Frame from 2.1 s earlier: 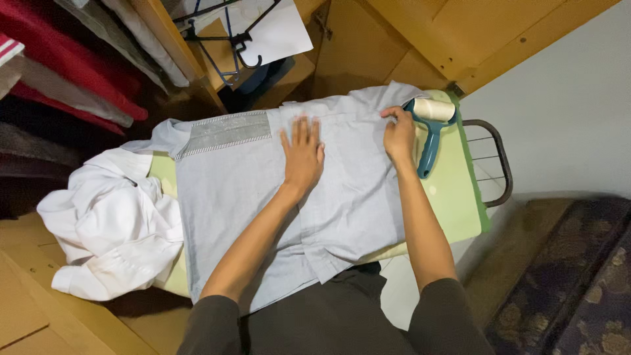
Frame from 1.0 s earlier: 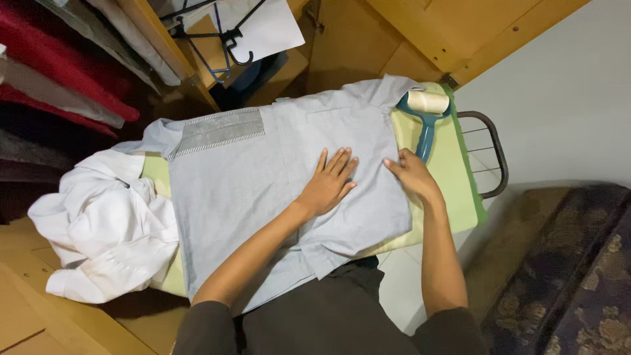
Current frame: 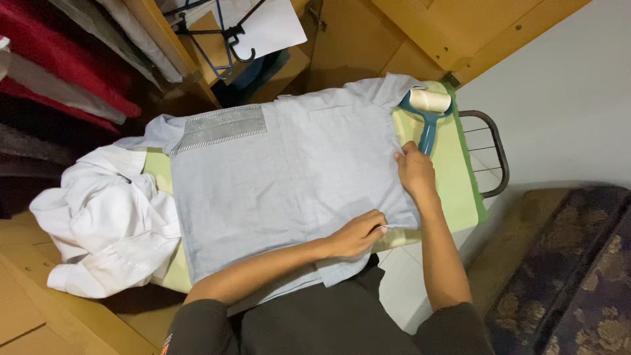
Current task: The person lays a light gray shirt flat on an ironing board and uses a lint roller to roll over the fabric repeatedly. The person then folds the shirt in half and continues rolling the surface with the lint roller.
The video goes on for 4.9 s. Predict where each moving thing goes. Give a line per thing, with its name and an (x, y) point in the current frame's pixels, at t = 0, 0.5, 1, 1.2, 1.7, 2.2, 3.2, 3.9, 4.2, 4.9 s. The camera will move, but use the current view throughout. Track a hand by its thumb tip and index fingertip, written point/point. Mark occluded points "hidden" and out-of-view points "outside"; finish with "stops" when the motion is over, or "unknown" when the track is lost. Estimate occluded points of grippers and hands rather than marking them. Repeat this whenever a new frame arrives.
left hand: (386, 232)/(382, 230) (314, 179)/(303, 151) (289, 191)/(285, 167) (255, 167)/(249, 146) (248, 168)/(237, 141) (248, 167)/(238, 142) (295, 211)/(293, 172) (360, 217)/(373, 191) (368, 237)/(387, 219) (333, 145)/(325, 116)
right hand: (397, 155)/(405, 154) (350, 148)/(364, 117) (304, 189)/(299, 154) (280, 211)/(266, 179) (268, 268)/(268, 257) (251, 281)/(258, 271) (336, 146)/(352, 118) (355, 147)/(360, 118) (353, 138)/(363, 110) (418, 131)/(433, 129)

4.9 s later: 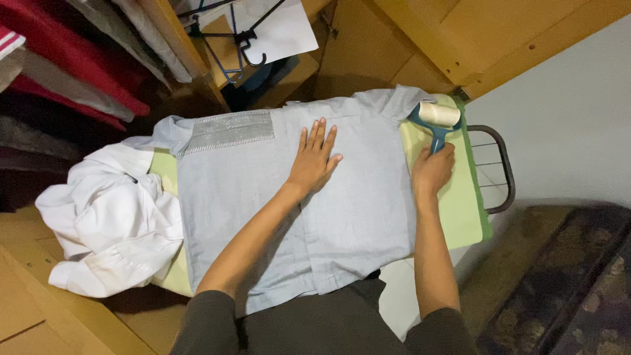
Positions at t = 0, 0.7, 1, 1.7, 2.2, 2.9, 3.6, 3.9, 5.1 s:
teal-handled lint roller: (439, 128) (326, 161) (321, 173) (213, 200) (280, 190) (212, 210) (284, 192) (225, 208) (247, 188)
left hand: (340, 157)/(332, 128) (271, 145)/(255, 121) (229, 148)/(209, 127) (194, 154)/(185, 131) (185, 152)/(176, 130) (179, 152)/(160, 136) (178, 152)/(162, 137) (173, 152)/(160, 137) (179, 172)/(170, 150)
right hand: (426, 146)/(441, 144) (346, 174)/(345, 158) (345, 180)/(339, 165) (240, 204)/(232, 187) (307, 193)/(300, 176) (240, 213)/(232, 198) (313, 194)/(303, 181) (252, 212)/(246, 195) (274, 199)/(269, 179)

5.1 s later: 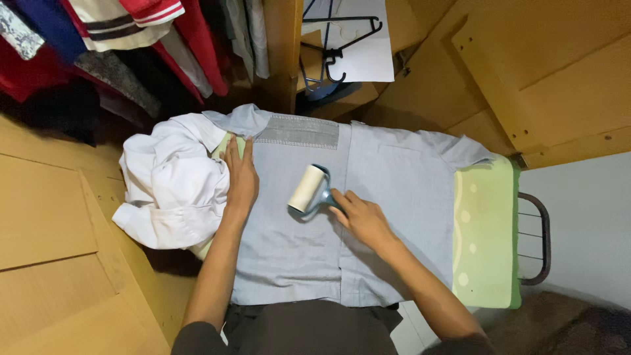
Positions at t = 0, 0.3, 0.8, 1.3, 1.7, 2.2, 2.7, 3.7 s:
teal-handled lint roller: (317, 193) (280, 173) (337, 194) (322, 185) (284, 148) (325, 188) (302, 150) (334, 195)
left hand: (250, 158)/(250, 136) (242, 156)/(242, 139) (258, 160)/(249, 137) (254, 158)/(255, 138) (250, 158)/(249, 138) (250, 157)/(246, 136) (262, 157)/(255, 134) (279, 152)/(266, 128)
right hand: (332, 211)/(333, 190) (293, 190)/(295, 172) (354, 209)/(352, 192) (332, 204)/(338, 184) (293, 168)/(301, 148) (334, 211)/(344, 193) (301, 171)/(317, 153) (337, 218)/(351, 203)

